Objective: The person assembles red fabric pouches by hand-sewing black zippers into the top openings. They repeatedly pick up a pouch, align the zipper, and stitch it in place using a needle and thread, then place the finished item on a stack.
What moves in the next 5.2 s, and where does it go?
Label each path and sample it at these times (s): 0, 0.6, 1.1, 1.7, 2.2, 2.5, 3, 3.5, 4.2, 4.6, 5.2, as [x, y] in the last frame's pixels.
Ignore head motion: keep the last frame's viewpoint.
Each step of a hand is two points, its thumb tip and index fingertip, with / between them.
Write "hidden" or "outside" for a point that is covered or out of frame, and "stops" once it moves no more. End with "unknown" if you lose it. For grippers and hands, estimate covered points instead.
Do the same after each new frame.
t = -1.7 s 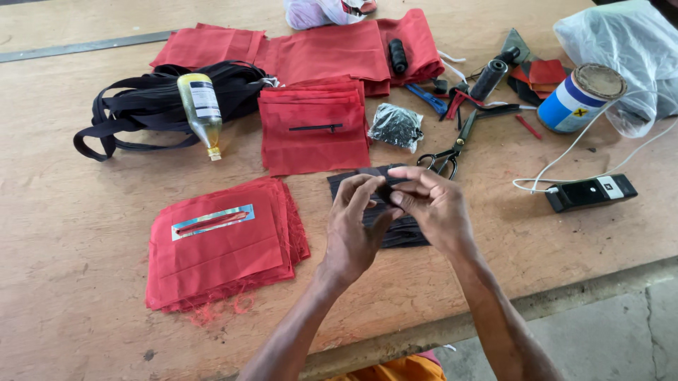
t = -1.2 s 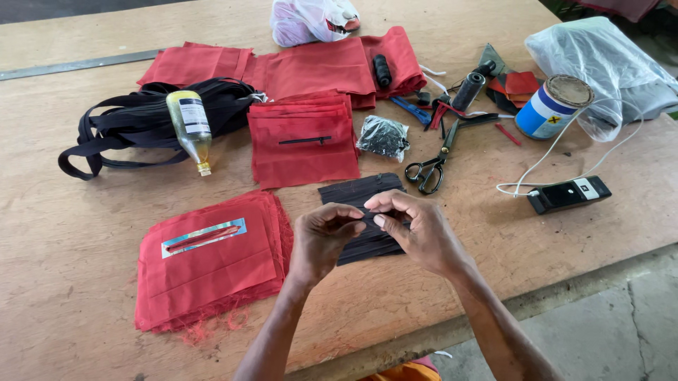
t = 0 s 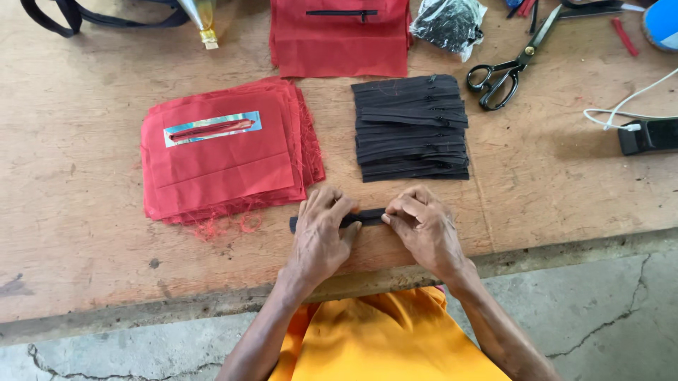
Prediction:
black zipper: [353, 218] [356, 219] [361, 221] [362, 221] [362, 221] [367, 219] [366, 221] [360, 234] stops
red fabric panel with slit: [217, 151] [217, 151] [217, 151] [217, 151] [217, 151] [217, 151] [217, 151] [217, 151] [217, 151] [192, 171] [239, 173]
left hand: [357, 226]/[353, 210] [351, 224]/[349, 214] [346, 226]/[345, 214] [346, 222]/[346, 214] [345, 220]/[347, 210] [354, 223]/[355, 215] [337, 226]/[342, 214] [302, 196]/[301, 176] [250, 149]/[235, 135] [225, 160]/[219, 152] [91, 189]/[92, 178]
right hand: [385, 218]/[389, 209] [390, 217]/[392, 211] [396, 217]/[395, 211] [396, 217]/[393, 211] [396, 216]/[393, 210] [395, 215]/[393, 209] [404, 213]/[400, 209] [359, 185]/[346, 179] [280, 158]/[281, 143] [238, 191]/[228, 184] [261, 162]/[252, 148]

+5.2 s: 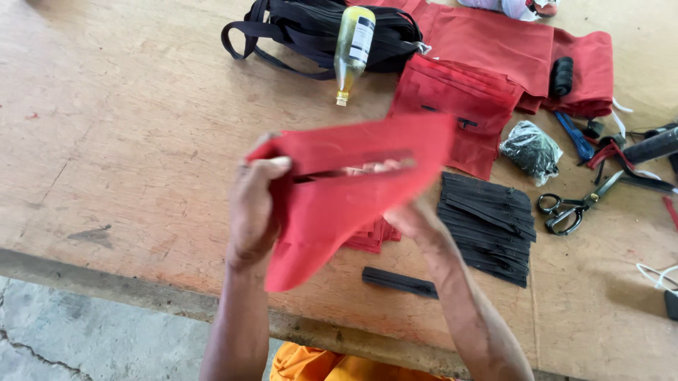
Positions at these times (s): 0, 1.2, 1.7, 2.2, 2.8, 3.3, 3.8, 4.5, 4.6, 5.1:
red fabric panel with slit: [344, 190] [462, 313] [417, 313] [413, 316] [410, 314] [407, 319] [407, 321] [405, 319] [405, 318] [406, 308]
left hand: [283, 165]/[289, 157] [428, 290]/[428, 264] [387, 285]/[387, 277] [381, 283]/[369, 266] [371, 282]/[367, 274] [372, 281]/[363, 274] [361, 282]/[374, 280] [359, 283]/[368, 278] [362, 281]/[366, 276] [367, 275]/[353, 264]
right hand: [360, 188]/[352, 174] [549, 305]/[553, 297] [469, 303]/[472, 295] [466, 300]/[470, 294] [462, 302]/[466, 295] [459, 304]/[467, 298] [460, 303]/[467, 297] [459, 301]/[464, 296] [458, 300]/[464, 295] [457, 290]/[464, 285]

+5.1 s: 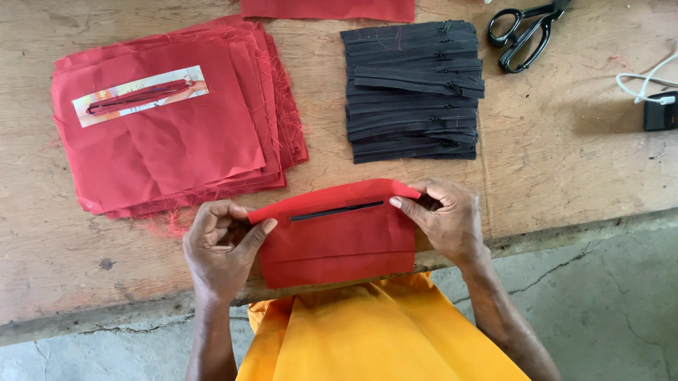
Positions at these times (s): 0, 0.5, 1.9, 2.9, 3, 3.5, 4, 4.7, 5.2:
black zipper: [337, 211] [337, 211] [317, 213] [316, 214] [315, 215] [314, 213] [317, 211] [341, 209] [341, 207]
left hand: [268, 222]/[242, 215] [269, 222]/[244, 215] [279, 220]/[273, 207] [279, 221]/[276, 209] [278, 221]/[276, 209] [277, 221]/[278, 208] [272, 225]/[283, 207] [338, 216]/[342, 201] [330, 213]/[329, 210]
right hand: [395, 203]/[405, 191] [391, 204]/[401, 193] [344, 213]/[338, 205] [332, 215]/[331, 207] [332, 215]/[331, 207] [330, 215]/[330, 207] [350, 221]/[341, 202] [354, 205]/[354, 196] [375, 209]/[373, 198]

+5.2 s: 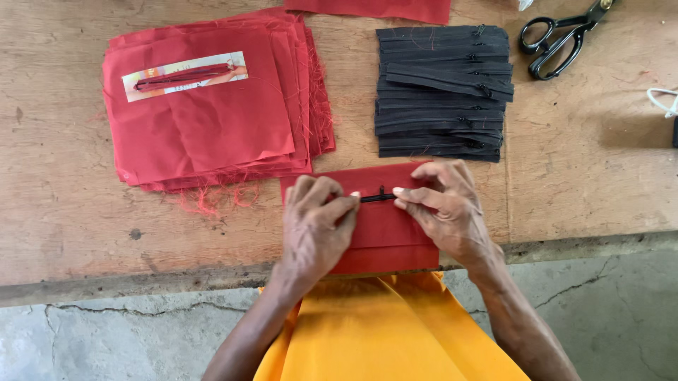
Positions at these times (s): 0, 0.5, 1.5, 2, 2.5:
black zipper: [368, 198] [368, 200] [412, 218] hidden hidden
red fabric panel with slit: [366, 219] [368, 221] [404, 214] [404, 227] [443, 282]
left hand: [356, 204]/[355, 200] [342, 199]/[340, 170] [367, 217]/[378, 203] [398, 232]/[414, 218] [420, 293]/[432, 293]
right hand: [399, 205]/[399, 193] [437, 185]/[445, 182] [467, 194]/[470, 174] [431, 221]/[433, 206] [469, 269]/[461, 246]

